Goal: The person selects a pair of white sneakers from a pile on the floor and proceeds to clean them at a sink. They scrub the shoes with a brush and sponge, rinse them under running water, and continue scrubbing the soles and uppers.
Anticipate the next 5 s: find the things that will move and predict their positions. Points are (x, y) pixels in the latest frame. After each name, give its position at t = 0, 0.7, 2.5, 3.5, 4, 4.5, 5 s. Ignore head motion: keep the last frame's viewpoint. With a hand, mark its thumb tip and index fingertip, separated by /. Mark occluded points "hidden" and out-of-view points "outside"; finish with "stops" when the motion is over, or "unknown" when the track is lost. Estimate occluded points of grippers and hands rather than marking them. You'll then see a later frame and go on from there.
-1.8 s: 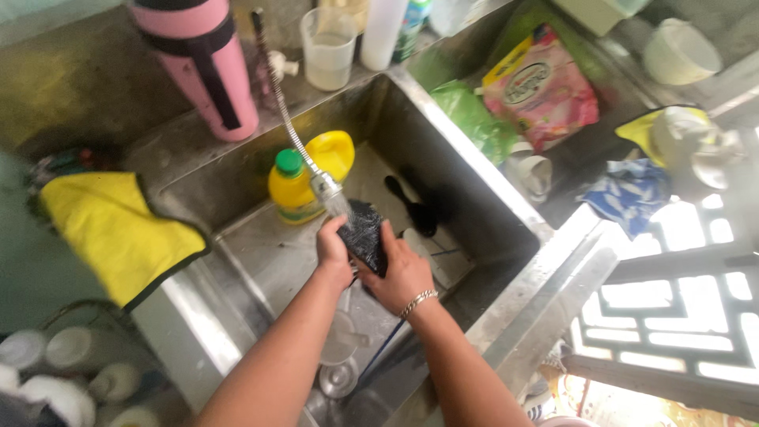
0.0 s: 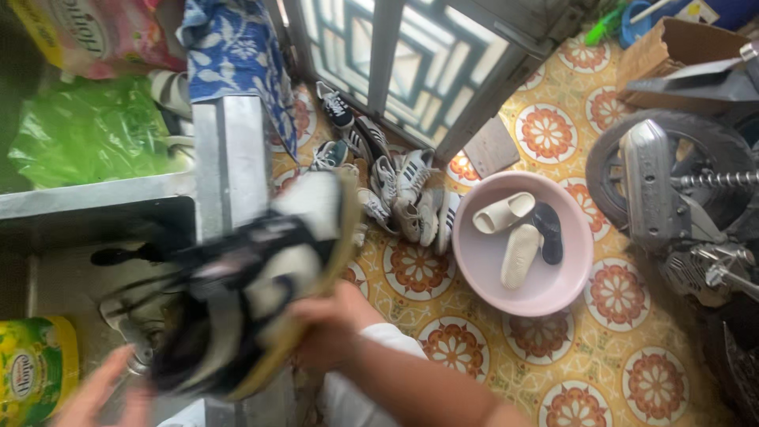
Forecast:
black and white sneaker: (255, 291) (528, 288) (461, 239) (461, 239) (461, 239) hidden hidden
beige strap shoe: hidden (338, 202) (338, 202) (353, 263) (277, 392) outside outside
beige strap shoe: hidden hidden hidden (399, 309) (396, 345) outside outside
right hand: (309, 300)/(291, 280) (522, 278)/(539, 304) (363, 236)/(370, 218) (384, 275)/(395, 281) (380, 336)/(382, 328) outside outside

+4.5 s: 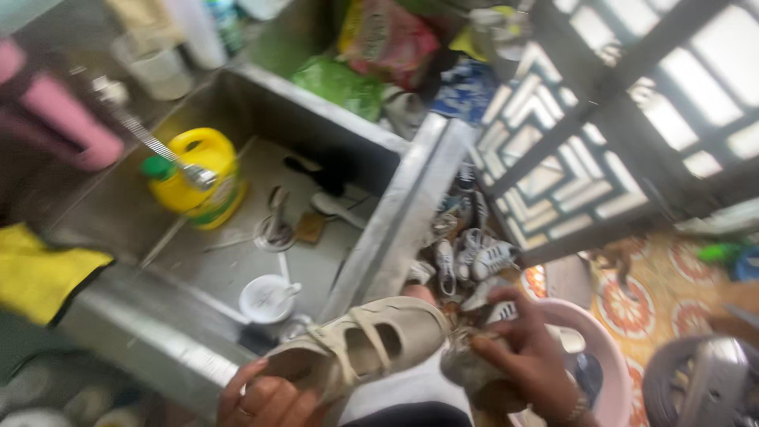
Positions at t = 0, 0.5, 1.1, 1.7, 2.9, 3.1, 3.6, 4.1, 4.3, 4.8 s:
beige strap shoe: (356, 346) (324, 341) (329, 327) (327, 327) (279, 299) (275, 312) (277, 364) (300, 374) (304, 369) (311, 313)
beige strap shoe: (480, 374) (405, 219) (361, 214) (368, 223) stops
white-handled scrub brush: (338, 210) (338, 210) (338, 210) (338, 210) hidden hidden hidden (402, 251) (411, 265) (422, 256)
yellow and green sponge: (310, 228) (310, 228) (310, 228) (310, 228) (310, 228) (310, 228) (310, 228) (310, 228) (310, 228) (383, 214)
left hand: (310, 393)/(301, 395) (328, 417)/(319, 396) (333, 410)/(329, 362) (304, 387)/(292, 376) (291, 340)/(320, 322) (291, 342)/(315, 322) (309, 362)/(333, 336) (320, 376)/(339, 350) (315, 368)/(340, 347) (319, 348)/(337, 346)
right hand: (481, 345)/(488, 299) (407, 263)/(401, 232) (364, 249)/(361, 243) (396, 221)/(391, 214) (373, 286)/(371, 272) (359, 298)/(356, 285) (370, 285)/(378, 278) (421, 261)/(415, 248) (430, 264)/(426, 261) (420, 229)/(402, 218)

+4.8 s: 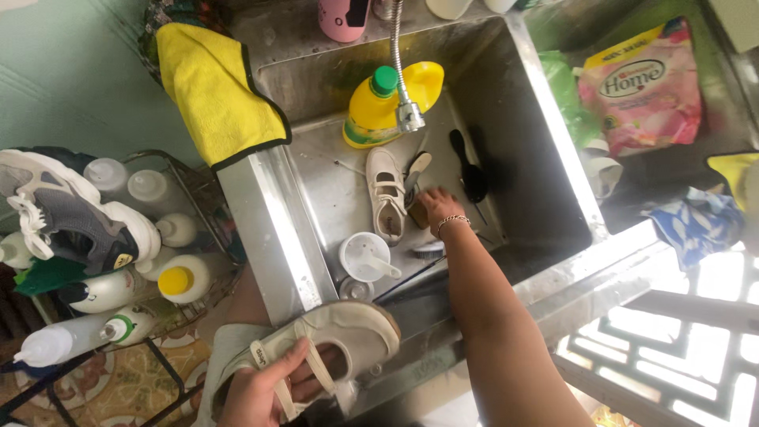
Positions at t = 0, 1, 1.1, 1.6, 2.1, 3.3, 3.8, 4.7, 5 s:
beige strap shoe: (318, 353) (306, 362) (305, 359) (289, 337) (301, 362) (336, 366) (337, 371) (340, 369) (344, 369)
yellow and green sponge: (419, 213) (404, 222) (384, 216) (410, 233) (440, 252) (449, 293) (391, 345) (423, 326) (426, 323)
left hand: (300, 340)/(317, 336) (297, 353)/(320, 346) (296, 353)/(323, 349) (290, 350)/(317, 332) (329, 392)/(346, 350) (374, 411)/(385, 367) (380, 421)/(385, 360) (382, 424)/(387, 371) (387, 426)/(391, 367)
right hand: (434, 218)/(419, 198) (401, 202)/(403, 209) (376, 225)/(379, 209) (357, 253)/(357, 246) (420, 252)/(419, 240) (435, 305)/(455, 290) (410, 363)/(411, 352) (423, 350)/(422, 335) (421, 356)/(421, 338)

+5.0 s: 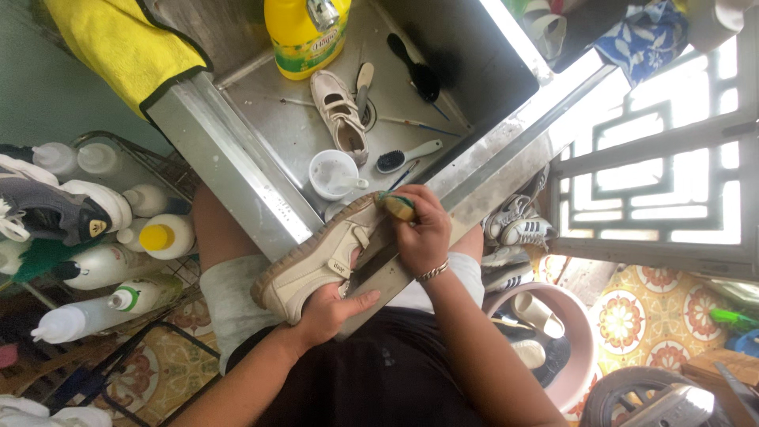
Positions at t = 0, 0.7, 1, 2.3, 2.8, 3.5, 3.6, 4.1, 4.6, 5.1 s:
beige strap shoe: (323, 256) (318, 267) (321, 265) (328, 268) (314, 274) (320, 260) (326, 261) (315, 268) (325, 263) (317, 270)
yellow and green sponge: (397, 206) (379, 230) (396, 211) (412, 220) (377, 252) (399, 240) (418, 225) (386, 241) (418, 233) (385, 244)
left hand: (374, 290)/(369, 247) (383, 301)/(373, 256) (380, 300)/(369, 252) (350, 307)/(358, 261) (342, 295)/(354, 253) (335, 282)/(354, 245) (337, 284)/(351, 242) (340, 289)/(353, 244) (341, 292)/(352, 244) (341, 295)/(353, 243)
right hand: (388, 221)/(380, 202) (388, 227)/(379, 210) (391, 223)/(380, 203) (387, 231)/(384, 218) (386, 236)/(383, 224) (398, 233)/(389, 220) stops

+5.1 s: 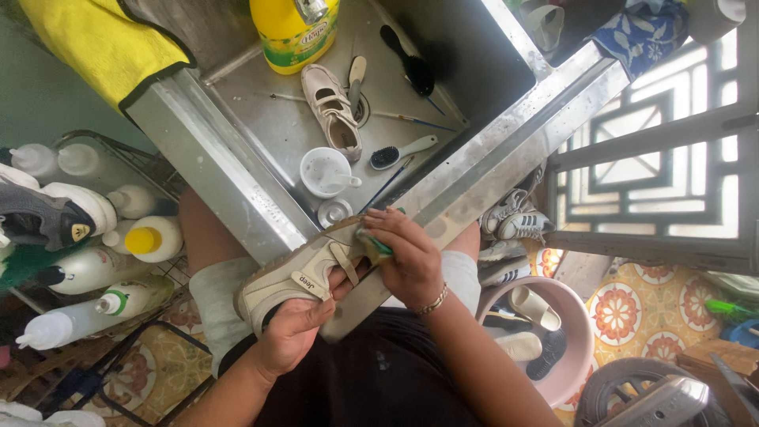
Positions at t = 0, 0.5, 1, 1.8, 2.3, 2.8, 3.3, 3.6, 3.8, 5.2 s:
beige strap shoe: (306, 275) (316, 272) (312, 270) (334, 258) (383, 219) (378, 228) (372, 230) (375, 230) (379, 230) (382, 229)
yellow and green sponge: (376, 247) (405, 219) (403, 237) (445, 221) (486, 192) (435, 193) (408, 249) (413, 239) (428, 213) (433, 215)
left hand: (331, 300)/(343, 245) (330, 301)/(343, 249) (327, 295)/(342, 250) (297, 282)/(336, 241) (346, 316)/(370, 255) (389, 246)/(394, 164) (388, 231)/(392, 176) (389, 224)/(392, 169) stops
right hand: (389, 230)/(382, 221) (398, 225)/(389, 214) (397, 232)/(394, 221) (422, 219)/(421, 206) (438, 205)/(473, 168) (406, 230)/(422, 173) (391, 222)/(396, 212) (386, 214)/(389, 206) (401, 198)/(404, 193) (400, 207)/(406, 199)

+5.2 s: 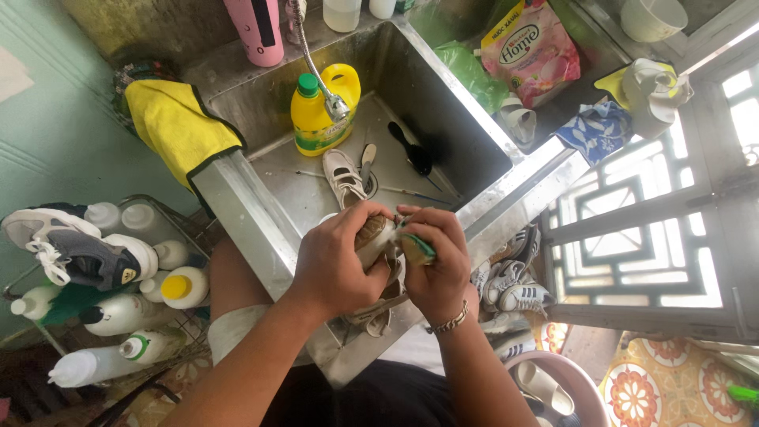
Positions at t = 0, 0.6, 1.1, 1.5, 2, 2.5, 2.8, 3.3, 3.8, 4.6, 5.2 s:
beige strap shoe: (377, 259) (376, 256) (383, 254) (385, 253) (380, 255) (369, 262) (363, 265) (341, 292) (343, 303) (334, 305) (332, 305)
yellow and green sponge: (416, 248) (413, 250) (418, 249) (419, 253) (422, 241) (397, 274) (396, 274) (386, 259) (335, 327) (355, 312) (359, 308)
left hand: (383, 254)/(386, 216) (390, 257)/(389, 216) (392, 254)/(388, 212) (398, 256)/(390, 211) (401, 256)/(389, 213) (398, 258)/(387, 220) (389, 263)/(378, 226) (347, 300)/(346, 254) (331, 328)/(326, 280) (335, 329)/(323, 275) (338, 329)/(323, 279)
right hand: (391, 241)/(396, 234) (393, 242)/(394, 237) (388, 241)/(393, 235) (391, 243)/(394, 237) (393, 238)/(397, 233) (390, 240)/(391, 235) (384, 243)/(384, 237) (371, 260)/(370, 249) (343, 314)/(332, 290) (348, 323)/(330, 301) (348, 318)/(333, 298)

